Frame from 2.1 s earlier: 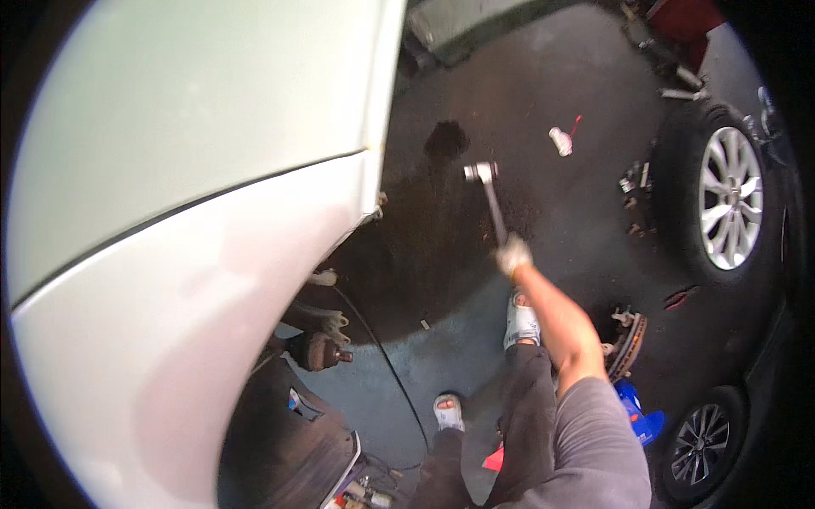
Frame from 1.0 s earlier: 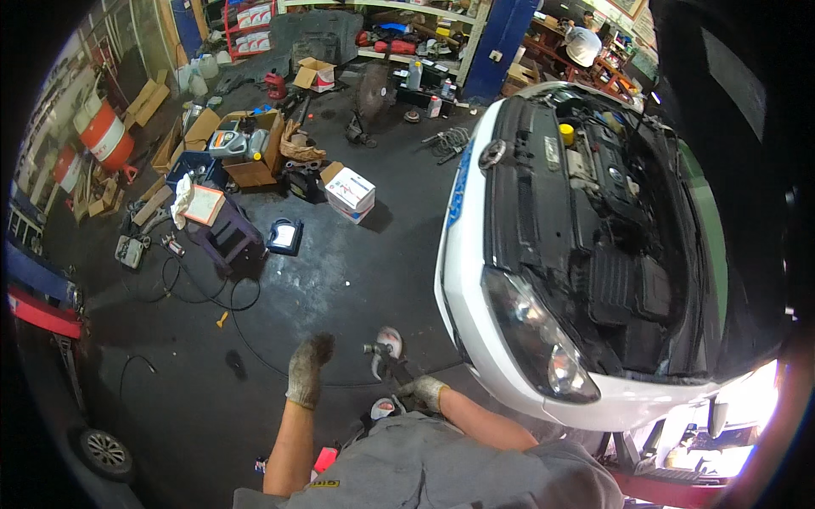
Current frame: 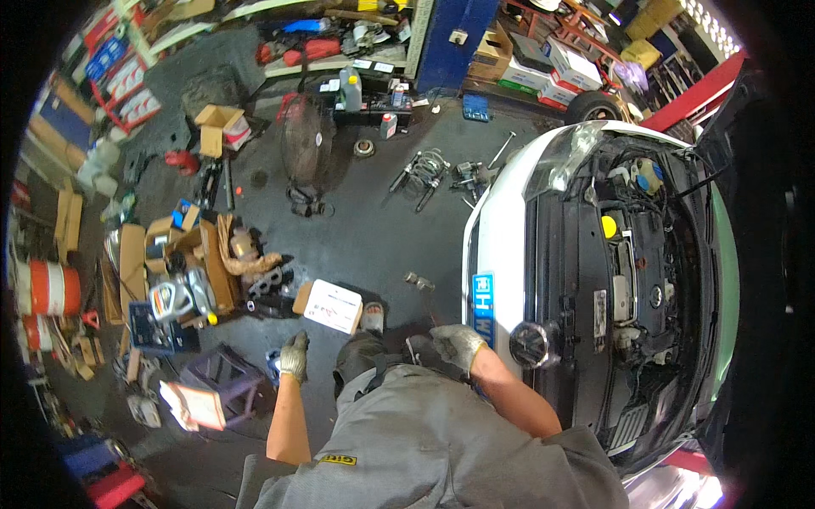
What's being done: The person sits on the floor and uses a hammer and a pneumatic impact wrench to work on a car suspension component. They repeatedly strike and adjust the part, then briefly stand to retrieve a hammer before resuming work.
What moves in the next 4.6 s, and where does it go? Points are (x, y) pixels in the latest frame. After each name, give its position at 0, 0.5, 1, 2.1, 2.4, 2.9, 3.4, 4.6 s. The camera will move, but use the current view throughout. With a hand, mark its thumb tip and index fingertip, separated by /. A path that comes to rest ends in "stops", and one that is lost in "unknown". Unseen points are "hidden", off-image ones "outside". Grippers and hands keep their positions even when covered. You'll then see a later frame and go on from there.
ball-peen hammer: (427, 303) (457, 182) (476, 147) (499, 147) (499, 148) (485, 199) (502, 216) (495, 211)
steering knuckle and strut assembly: (481, 174) (481, 174) (481, 174) (481, 174) (481, 174) (481, 174) (498, 186) (500, 186)
left hand: (297, 335)/(304, 337) (340, 175)/(337, 184) (387, 88)/(383, 94) (506, 64)/(502, 67) (525, 96)/(521, 100) (518, 150)/(514, 152) (497, 172)/(508, 169) (498, 174)/(510, 172)
right hand: (432, 328)/(433, 335) (451, 195)/(445, 199) (462, 152)/(458, 154) (486, 136)/(480, 138) (479, 123)/(473, 131) (469, 184)/(465, 192) (486, 203)/(486, 211) (479, 206)/(481, 214)

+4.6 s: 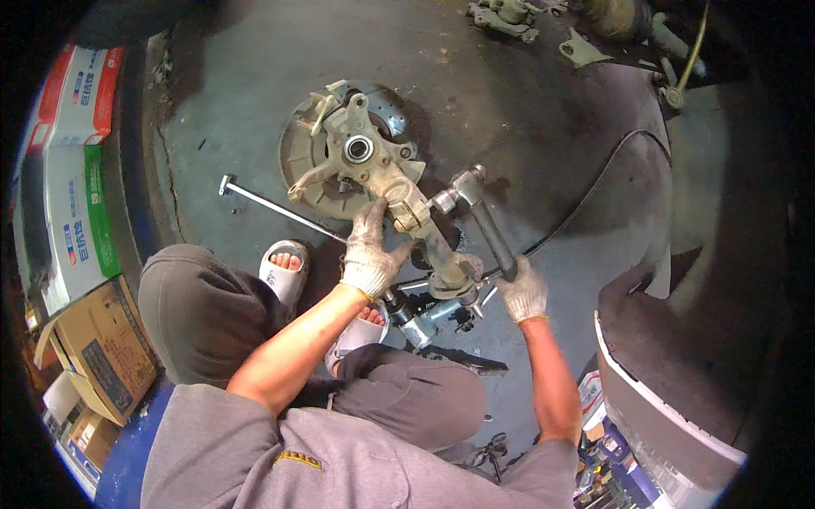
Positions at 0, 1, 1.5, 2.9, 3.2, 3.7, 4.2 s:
ball-peen hammer: (483, 219) (507, 200) (470, 253) (571, 225) (486, 230) (470, 237) (474, 234)
steering knuckle and strut assembly: (388, 188) (402, 170) (386, 188) stops
left hand: (410, 246)/(382, 198) (430, 215)/(387, 186) (447, 266)/(438, 262) (438, 274)/(430, 263) (437, 272)/(428, 268) stops
right hand: (500, 279)/(514, 268) (518, 258)/(531, 243) (472, 311)/(481, 301) (543, 280)/(553, 276) (491, 289)/(509, 281) (478, 301)/(494, 285) (481, 301)/(493, 292)

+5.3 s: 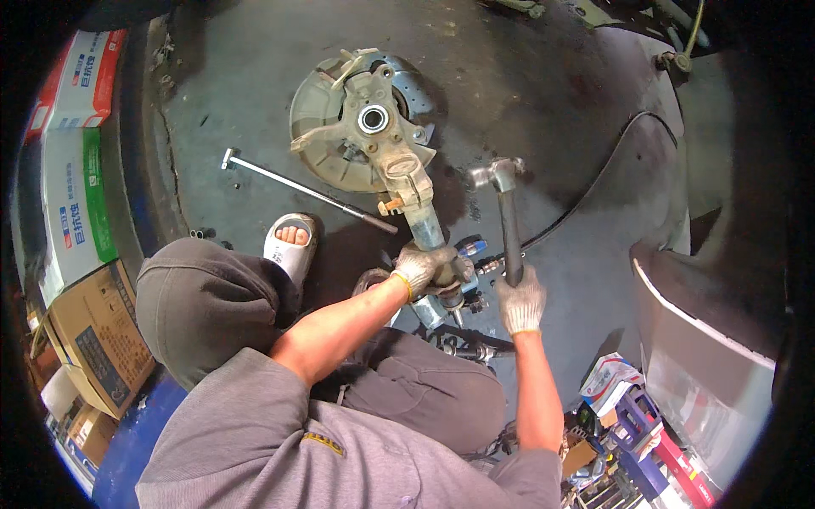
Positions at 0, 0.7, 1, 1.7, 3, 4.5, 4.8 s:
ball-peen hammer: (507, 211) (453, 235) (465, 225) (460, 221) (506, 210) stops
rusty pinch bolt: (391, 205) (391, 205) (391, 205) (391, 205) (392, 194) (192, 205) (184, 224)
left hand: (456, 249)/(447, 247) (453, 247)/(445, 241) (452, 246)/(444, 245) (453, 248)/(444, 247) (403, 201)/(388, 199) (196, 222)/(194, 216) (191, 228)/(191, 227)
right hand: (499, 276)/(514, 275) (453, 294)/(473, 290) (455, 288)/(475, 284) (458, 281)/(478, 275) (422, 254)/(444, 232) (434, 258)/(449, 237) (437, 260)/(451, 237)

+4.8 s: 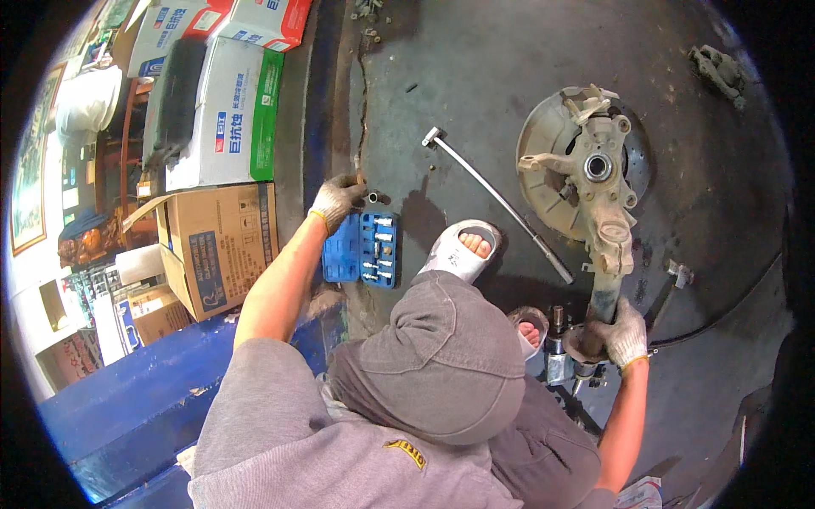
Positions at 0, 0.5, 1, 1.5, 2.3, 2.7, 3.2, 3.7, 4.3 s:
rusty pinch bolt: (359, 179) (382, 172) stops
small chrome spreader socket: hidden hidden hidden hidden hidden hidden (623, 302) (621, 285) (628, 285)
left hand: (367, 186)/(365, 185) (370, 163)/(356, 156) (562, 198)/(573, 176) (585, 163)/(616, 138) (605, 263)/(638, 243) (601, 260)/(640, 242) (606, 260)/(642, 245) (605, 265)/(645, 248) (616, 266)/(648, 251)
right hand: (592, 325)/(611, 308) (589, 324)/(607, 311) (605, 318)/(619, 304) (633, 327)/(635, 321) (597, 361)/(589, 367) (607, 388)/(609, 390) (640, 310)/(641, 293) (638, 279)/(640, 272) (638, 276)/(641, 274)

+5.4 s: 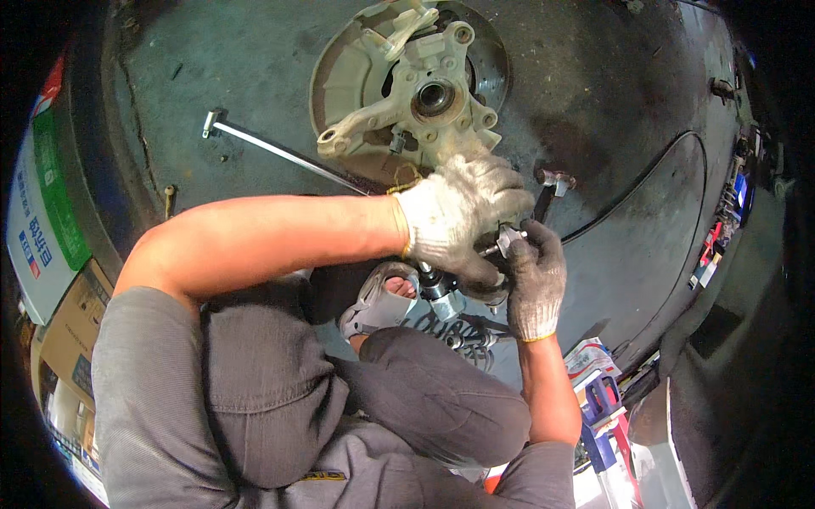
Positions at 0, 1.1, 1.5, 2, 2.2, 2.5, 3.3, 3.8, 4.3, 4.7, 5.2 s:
ball-peen hammer: (545, 200) (545, 200) (545, 200) (587, 252) (550, 306) (518, 292) (537, 300) (518, 281) (543, 290) (545, 292) (553, 292)
steering knuckle and strut assembly: (448, 140) (455, 148) stops
small chrome spreader socket: (506, 239) (497, 245) (495, 243) (496, 241) (496, 240) (489, 234) (497, 232) (486, 233) (498, 229) stops
left hand: (487, 270)/(529, 205) (482, 264)/(523, 231) (468, 255)/(520, 229) (469, 252)/(518, 226) (470, 246)/(517, 223) (472, 240)/(521, 224) (468, 245)/(519, 223) (474, 240)/(520, 226) (475, 242)/(528, 198) (482, 236)/(525, 172) (487, 238)/(520, 172)
right hand: (511, 239)/(522, 225) (541, 249)/(530, 233) (543, 219)/(563, 215) (566, 254)/(583, 246) (523, 298)/(546, 281) (489, 291)/(507, 276) (512, 292)/(530, 271) (497, 290)/(514, 266) (520, 292)/(535, 276) (522, 298)/(533, 289) (541, 292)/(529, 283)

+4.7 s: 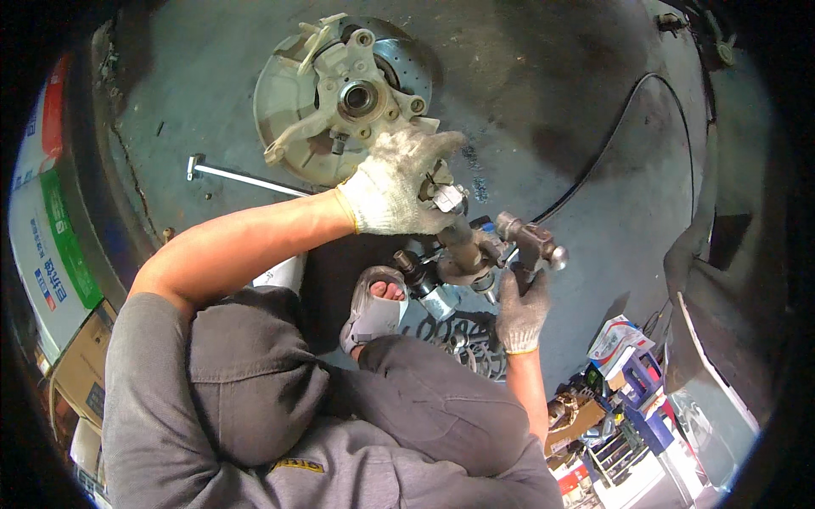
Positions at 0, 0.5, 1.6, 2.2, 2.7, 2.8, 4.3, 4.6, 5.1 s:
ball-peen hammer: (526, 258) (525, 249) (511, 260) (521, 270) (493, 305) (492, 303) (469, 308) (496, 323) (515, 272)
left hand: (436, 211)/(456, 138) (440, 212)/(452, 140) (439, 210)/(454, 146) (438, 210)/(454, 150) (434, 206)/(451, 153) (437, 205)/(455, 150) (446, 208)/(453, 153) (448, 208)/(458, 161) (442, 229)/(463, 168)
right hand: (505, 272)/(517, 262) (513, 253)/(504, 252) (491, 276)/(505, 237) (512, 269)/(508, 270) (507, 258)/(484, 279) (500, 260)/(481, 282) (480, 260)/(462, 283) (510, 274)/(492, 295) (507, 259)/(497, 268)

